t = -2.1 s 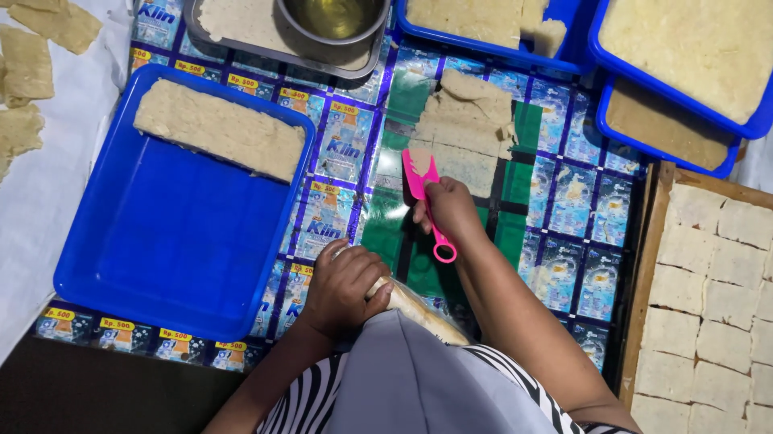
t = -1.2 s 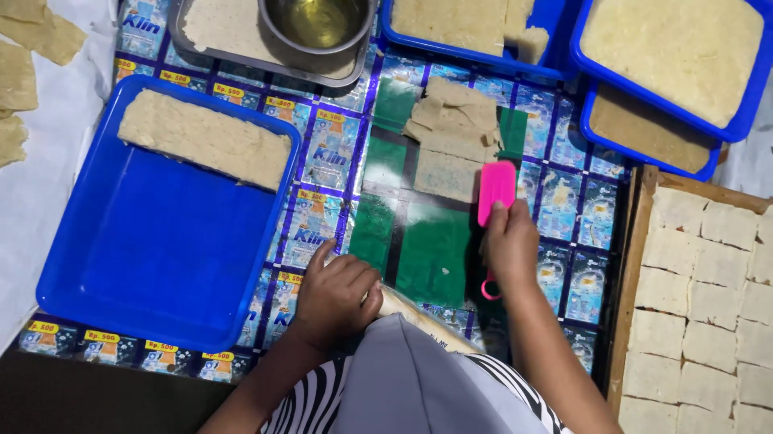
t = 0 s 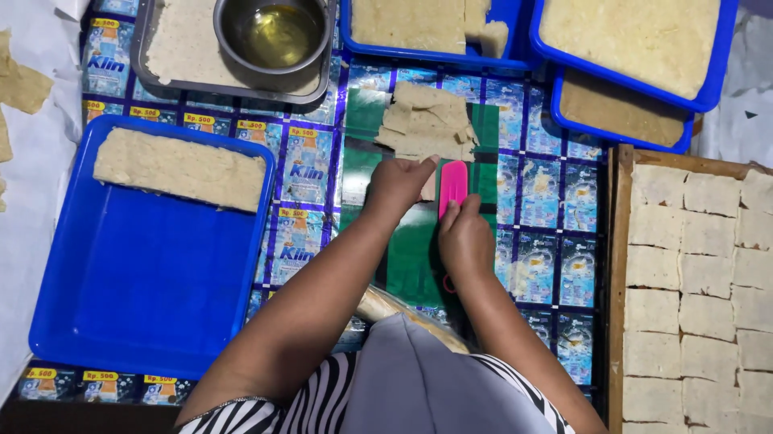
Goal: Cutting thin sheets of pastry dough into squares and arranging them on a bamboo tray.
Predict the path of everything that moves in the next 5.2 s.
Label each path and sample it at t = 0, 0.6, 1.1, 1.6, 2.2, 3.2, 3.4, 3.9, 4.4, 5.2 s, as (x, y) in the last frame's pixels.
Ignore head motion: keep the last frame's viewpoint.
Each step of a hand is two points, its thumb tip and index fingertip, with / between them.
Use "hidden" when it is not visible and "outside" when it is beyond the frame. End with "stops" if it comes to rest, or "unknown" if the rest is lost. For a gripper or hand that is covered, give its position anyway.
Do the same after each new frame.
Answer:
pink plastic spatula: (452, 217) (400, 219) (425, 211) (451, 203) (451, 203) (451, 203) (451, 203) (451, 203) (471, 211) (500, 187)
plastic-wrapped wooden rolling pin: (401, 316) (401, 316) (401, 316) (401, 316) (418, 303) (417, 301) (417, 302) (425, 311) (419, 310) (438, 315)
cut square of dough: (419, 181) (356, 174) (451, 220) (591, 306) outside outside outside outside outside hidden
left hand: (429, 164)/(422, 175) (328, 162)/(329, 158) (442, 211)/(449, 201) (534, 304)/(521, 261) (515, 325)/(518, 298) (506, 318)/(515, 295) (507, 318)/(515, 296) (506, 328)/(516, 306) (402, 319)/(410, 288) (411, 325)/(414, 290)
right hand: (451, 206)/(463, 213) (398, 203)/(408, 211) (479, 211)/(454, 219) (644, 297)/(606, 292) outside outside outside outside (509, 264)/(517, 246) (504, 203)/(502, 199)

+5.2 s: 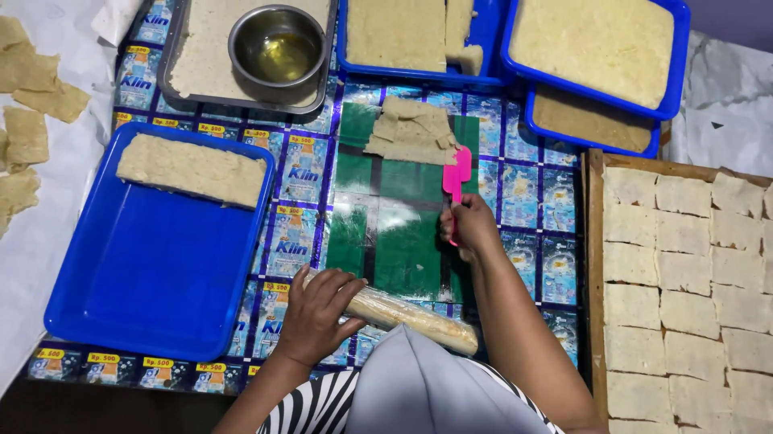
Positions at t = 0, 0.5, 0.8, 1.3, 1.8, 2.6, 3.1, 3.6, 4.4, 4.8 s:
pink plastic spatula: (457, 193) (433, 172) (379, 206) (397, 164) (519, 236) (490, 220) stops
plastic-wrapped wooden rolling pin: (393, 311) (379, 307) (371, 305) (369, 304) (387, 312) (410, 121) (408, 132) (407, 143) (406, 149) (401, 154)
ragged sheet of dough: (414, 131) (404, 131) (406, 131) (416, 133) (403, 143) stops
left hand: (362, 318)/(362, 281) (362, 318)/(358, 281) (362, 314)/(358, 279) (348, 302)/(359, 279) (356, 318)/(356, 281) (378, 101)/(362, 102) (366, 105)/(359, 110) (364, 125)/(357, 104) (353, 109)/(351, 71) (356, 131)/(348, 96)
right hand: (456, 204)/(455, 201) (431, 202)/(437, 173) (384, 237)/(387, 204) (398, 181)/(396, 182) (520, 263)/(527, 248) (454, 104)/(463, 114) (453, 119)/(458, 127) (453, 132)/(456, 113) (449, 114)/(467, 96) (446, 138)/(457, 118)

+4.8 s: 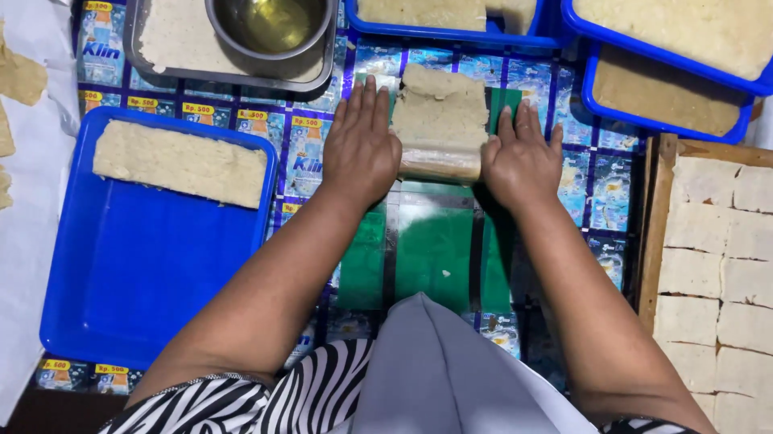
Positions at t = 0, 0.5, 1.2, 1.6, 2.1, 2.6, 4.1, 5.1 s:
pink plastic spatula: (538, 241) (538, 241) (538, 241) (562, 259) (549, 270) (550, 275) (513, 196) (572, 229)
plastic-wrapped wooden rolling pin: (440, 164) (437, 162) (436, 207) (425, 281) (419, 290) (420, 292) (391, 279) (432, 171)
left hand: (388, 135)/(379, 90) (383, 113)/(375, 62) (399, 218)/(391, 177) (370, 278)/(370, 249) (366, 285)/(367, 258) (365, 286)/(366, 259) (351, 293)/(341, 260) (398, 170)/(391, 141)
right hand: (495, 141)/(510, 113) (491, 117)/(516, 65) (479, 222)/(498, 184) (562, 276)/(576, 268) (542, 289)/(562, 282) (542, 288)/(564, 283) (509, 226)/(524, 203) (486, 165)/(507, 130)

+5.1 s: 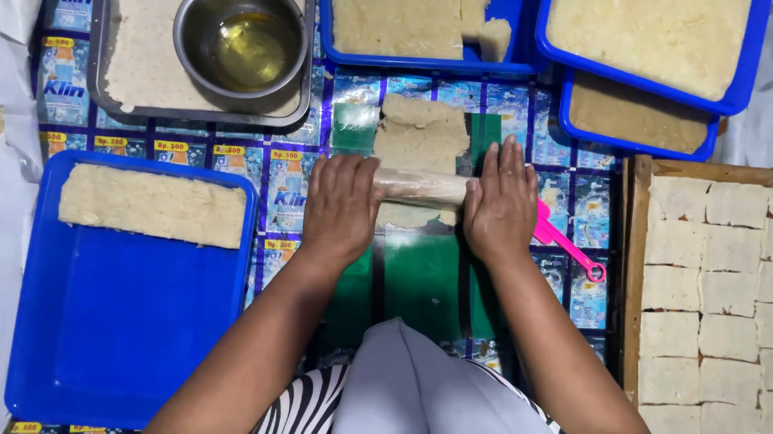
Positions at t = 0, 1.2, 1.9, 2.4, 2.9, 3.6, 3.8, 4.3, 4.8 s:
pink plastic spatula: (563, 240) (563, 240) (563, 240) (563, 240) (563, 240) (563, 240) (563, 240) (560, 224) (523, 226)
plastic-wrapped wooden rolling pin: (418, 188) (421, 183) (424, 166) (420, 208) (415, 191) (415, 222) (413, 252) (403, 327) (401, 336)
left hand: (384, 189)/(375, 159) (379, 145)/(364, 107) (376, 115)/(360, 68) (380, 213)/(361, 171) (373, 165)/(356, 121) (374, 204)/(364, 161) (373, 268)/(368, 225) (343, 321)/(352, 298) (336, 329)/(346, 309)
right hand: (472, 180)/(492, 145) (468, 146)/(488, 108) (467, 116)/(486, 71) (459, 204)/(490, 167) (457, 165)/(469, 127) (460, 195)/(469, 160) (449, 260)/(470, 221) (547, 230)/(563, 216) (511, 226)/(516, 211)

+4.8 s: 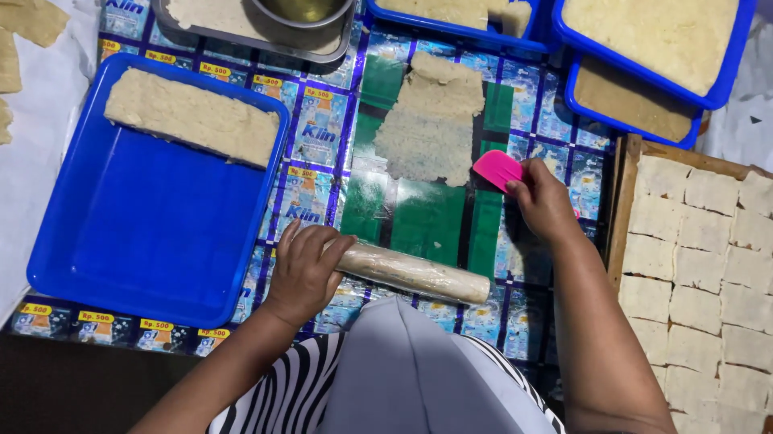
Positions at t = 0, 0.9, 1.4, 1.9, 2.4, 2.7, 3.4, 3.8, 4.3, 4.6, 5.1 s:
pink plastic spatula: (522, 184) (492, 178) (482, 180) (449, 174) (473, 169) (517, 193) (477, 213) (472, 211) (475, 209) stops
plastic-wrapped wooden rolling pin: (401, 270) (402, 273) (401, 274) (401, 275) (398, 276) (396, 275) (390, 292) stops
left hand: (339, 259)/(352, 238) (337, 256)/(353, 239) (335, 255)/(353, 238) (338, 256)/(350, 239) (335, 259)/(351, 241) (340, 259)/(353, 242) (369, 286)/(361, 257) stops
right hand: (510, 185)/(516, 172) (481, 178)/(484, 175) (472, 179)/(470, 175) (448, 182)/(437, 169) (462, 166)/(469, 165) (513, 186)/(520, 195) (479, 200)/(489, 204) (473, 199)/(482, 201) (477, 196)/(488, 200) stops

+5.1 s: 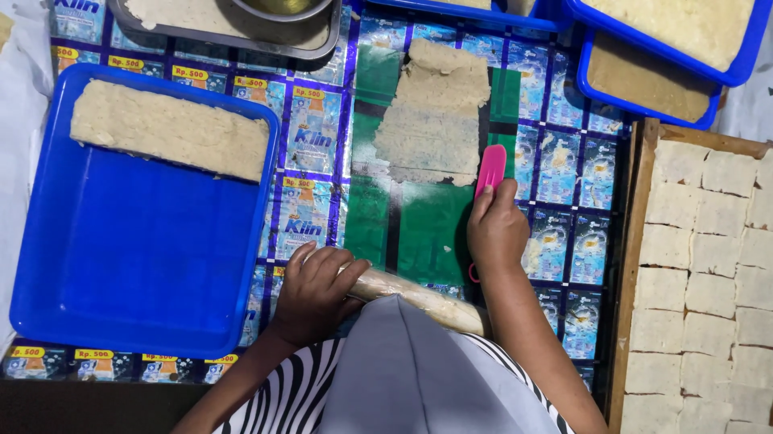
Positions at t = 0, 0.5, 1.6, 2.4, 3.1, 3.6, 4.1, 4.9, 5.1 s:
pink plastic spatula: (486, 205) (481, 201) (542, 128) (509, 128) (470, 126) (430, 116) (421, 218) (410, 207) (411, 196)
plastic-wrapped wooden rolling pin: (397, 295) (401, 295) (413, 297) (418, 296) (415, 296) (406, 302) (367, 295) stops
left hand: (374, 295)/(366, 260) (375, 291)/(367, 259) (373, 285)/(369, 262) (371, 282)/(374, 262) (367, 284)/(369, 264) (363, 285)/(364, 267) (349, 275)/(357, 273) (355, 272)/(356, 272) (356, 272)/(357, 270)
right hand: (488, 190)/(497, 195) (483, 187)/(492, 187) (539, 130)/(548, 128) (500, 128)/(500, 124) (461, 125)/(460, 121) (435, 124)/(430, 116) (420, 213)/(432, 213) (409, 201)/(419, 197) (410, 190)/(421, 186)

